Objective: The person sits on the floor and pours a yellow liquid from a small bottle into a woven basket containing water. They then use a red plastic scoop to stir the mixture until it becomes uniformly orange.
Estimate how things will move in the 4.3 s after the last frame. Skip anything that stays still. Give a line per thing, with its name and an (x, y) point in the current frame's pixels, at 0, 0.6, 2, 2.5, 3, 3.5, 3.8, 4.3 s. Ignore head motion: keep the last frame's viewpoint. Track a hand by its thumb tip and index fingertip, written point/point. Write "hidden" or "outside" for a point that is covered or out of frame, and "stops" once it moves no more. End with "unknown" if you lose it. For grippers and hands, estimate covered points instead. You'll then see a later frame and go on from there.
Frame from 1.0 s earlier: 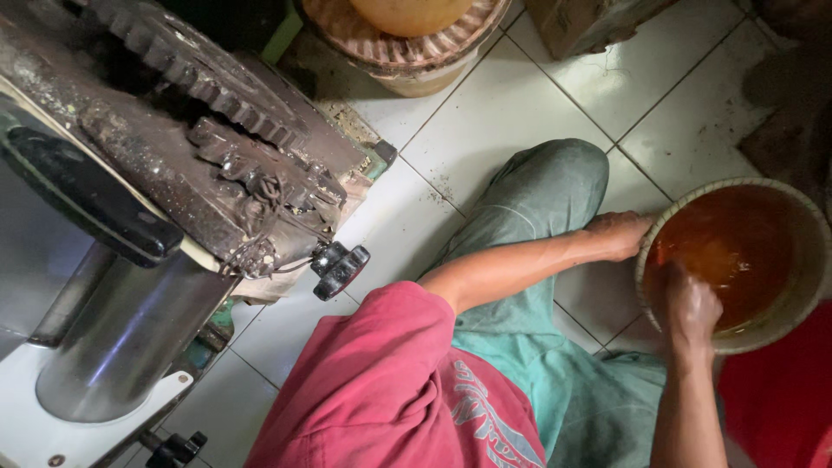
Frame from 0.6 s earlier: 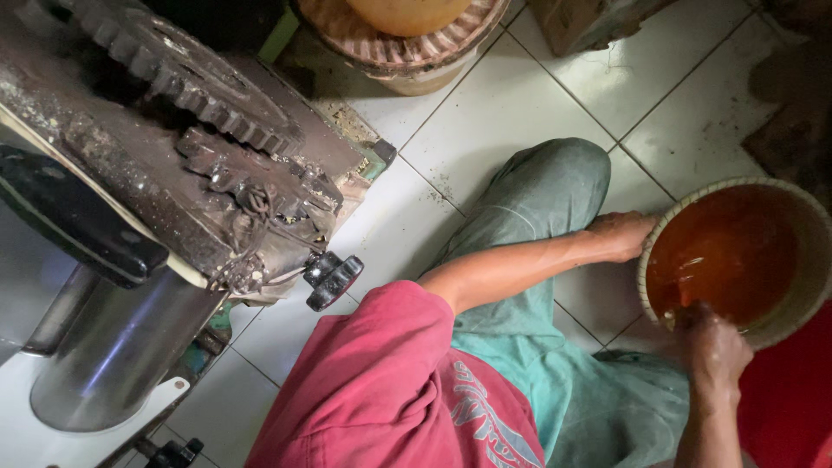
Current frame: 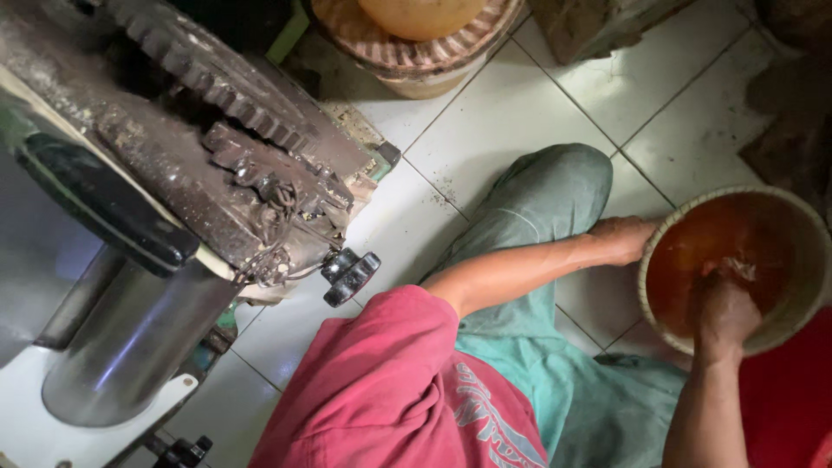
red plastic scoop: (710, 270) (673, 308) (714, 303) (675, 265) (711, 311) (686, 261) (666, 299) (730, 276)
left hand: (658, 245)/(661, 233) (640, 255)/(651, 233) stops
right hand: (700, 263)/(709, 276) (663, 316)/(670, 326) (711, 314)/(709, 312) (668, 271)/(673, 267) (704, 325)/(709, 311) (677, 268)/(684, 260) (665, 315)/(668, 308) (718, 276)/(719, 269)

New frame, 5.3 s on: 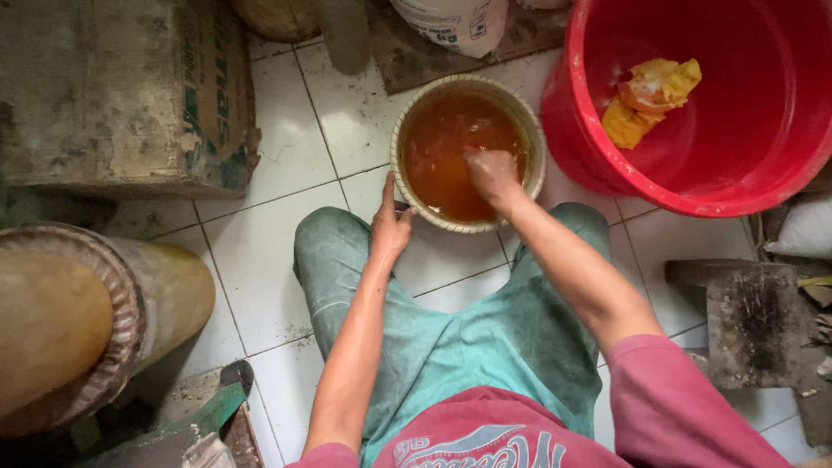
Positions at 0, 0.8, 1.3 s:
red plastic scoop: (468, 151) (491, 168) (438, 193)
right hand: (467, 155)/(462, 153) (491, 174)/(487, 168) (437, 200)/(433, 190)

